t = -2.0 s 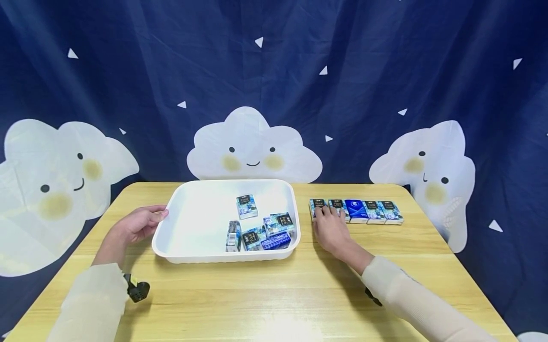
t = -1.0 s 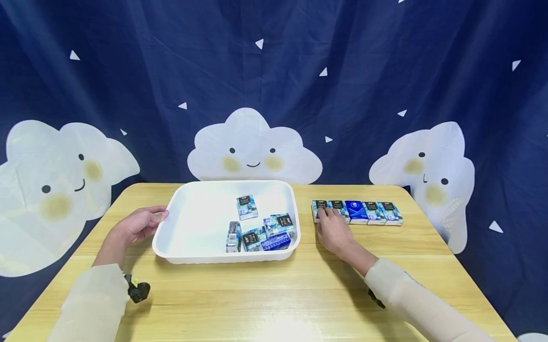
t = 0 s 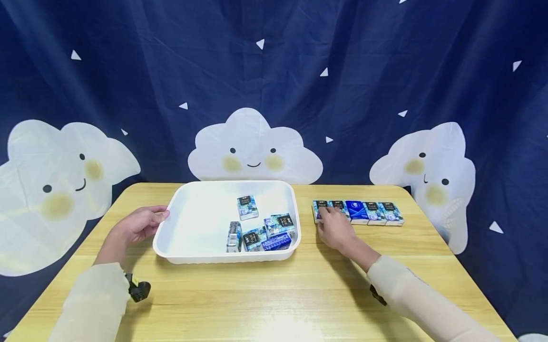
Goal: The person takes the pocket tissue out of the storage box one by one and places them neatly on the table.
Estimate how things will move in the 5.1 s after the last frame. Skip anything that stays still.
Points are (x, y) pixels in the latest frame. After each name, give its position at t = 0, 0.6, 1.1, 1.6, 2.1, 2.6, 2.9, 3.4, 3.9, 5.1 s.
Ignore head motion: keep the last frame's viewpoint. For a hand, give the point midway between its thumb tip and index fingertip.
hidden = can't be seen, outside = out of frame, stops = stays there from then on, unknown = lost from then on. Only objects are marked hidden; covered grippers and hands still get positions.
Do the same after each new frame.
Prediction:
light blue tissue pack with black label: (247, 207) (247, 207) (247, 207) (247, 207) (247, 207) (248, 209) (252, 213) (252, 214) (252, 213) (258, 199)
right hand: (319, 217) (309, 200) (282, 196) (257, 202) (248, 212) (249, 223) (250, 231) (242, 217) (242, 220) (253, 206)

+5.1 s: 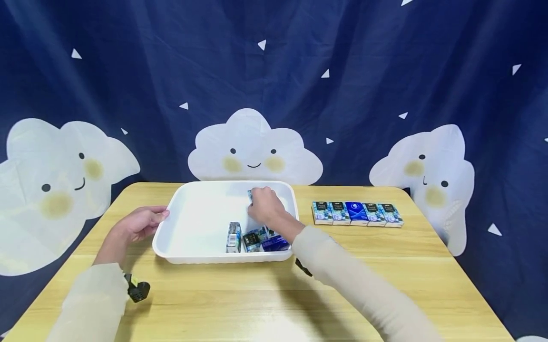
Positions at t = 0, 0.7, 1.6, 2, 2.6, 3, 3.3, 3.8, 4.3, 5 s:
light blue tissue pack with black label: (258, 199) (285, 190) (321, 221) (324, 234) (325, 238) (324, 237) (330, 239) (359, 239) (386, 238) (407, 236)
right hand: (253, 206) (283, 196) (316, 224) (317, 237) (316, 240) (316, 234) (322, 236) (352, 237) (382, 237) (404, 235)

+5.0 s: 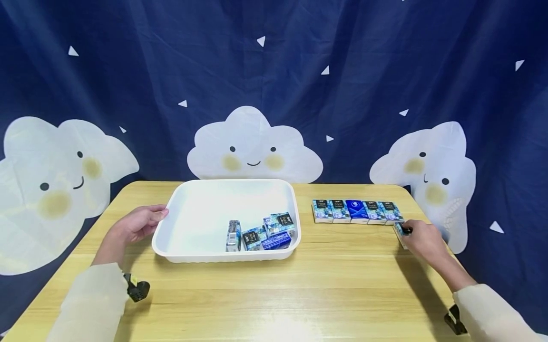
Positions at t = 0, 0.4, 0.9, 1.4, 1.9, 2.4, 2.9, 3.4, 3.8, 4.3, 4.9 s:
right hand: (405, 233) (405, 232) (405, 232) (406, 232) (406, 230) (384, 218) (336, 209) (298, 208) (276, 217) (267, 225) (266, 231)

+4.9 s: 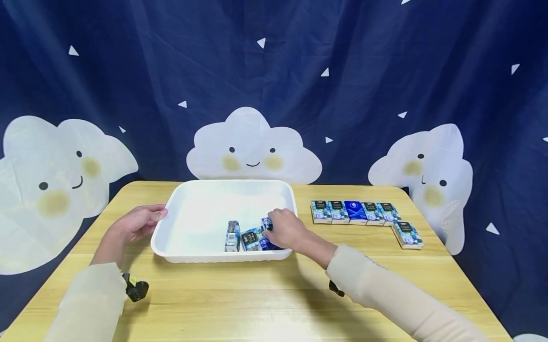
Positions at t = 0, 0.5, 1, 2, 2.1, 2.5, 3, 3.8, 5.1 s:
light blue tissue pack with black label: (276, 223) (275, 219) (296, 206) (326, 236) (326, 236) (326, 237) (327, 241) (330, 239) (328, 236)
right hand: (265, 232) (265, 223) (290, 205) (319, 235) (319, 236) (322, 238) (321, 233) (322, 242) (323, 238)

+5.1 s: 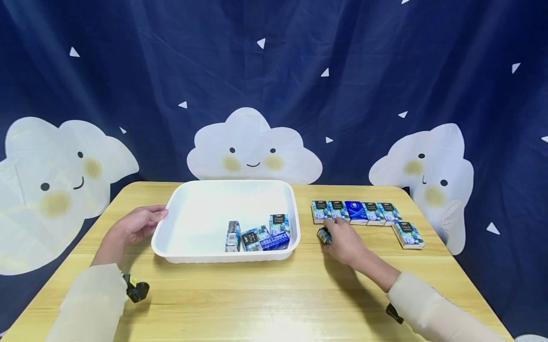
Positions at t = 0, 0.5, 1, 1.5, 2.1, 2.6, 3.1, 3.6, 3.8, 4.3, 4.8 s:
light blue tissue pack with black label: (329, 237) (337, 232) (341, 238) (346, 239) (345, 239) (346, 239) (357, 238) (373, 236) (379, 235) (385, 234) (388, 235)
right hand: (324, 238) (332, 232) (343, 231) (355, 234) (342, 234) (341, 239) (354, 242) (369, 241) (375, 240) (383, 238) (386, 237)

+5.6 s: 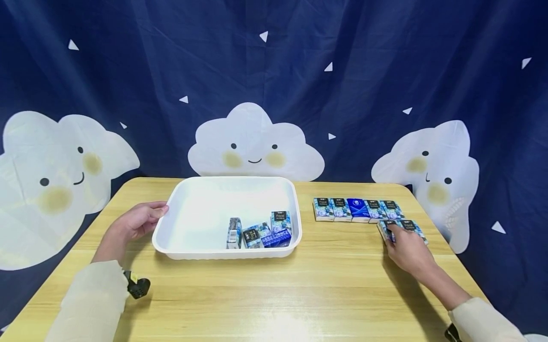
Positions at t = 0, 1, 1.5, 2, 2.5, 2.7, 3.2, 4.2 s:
right hand: (388, 234) (379, 230) (351, 226) (320, 218) (290, 220) (281, 227) (276, 233) (278, 232)

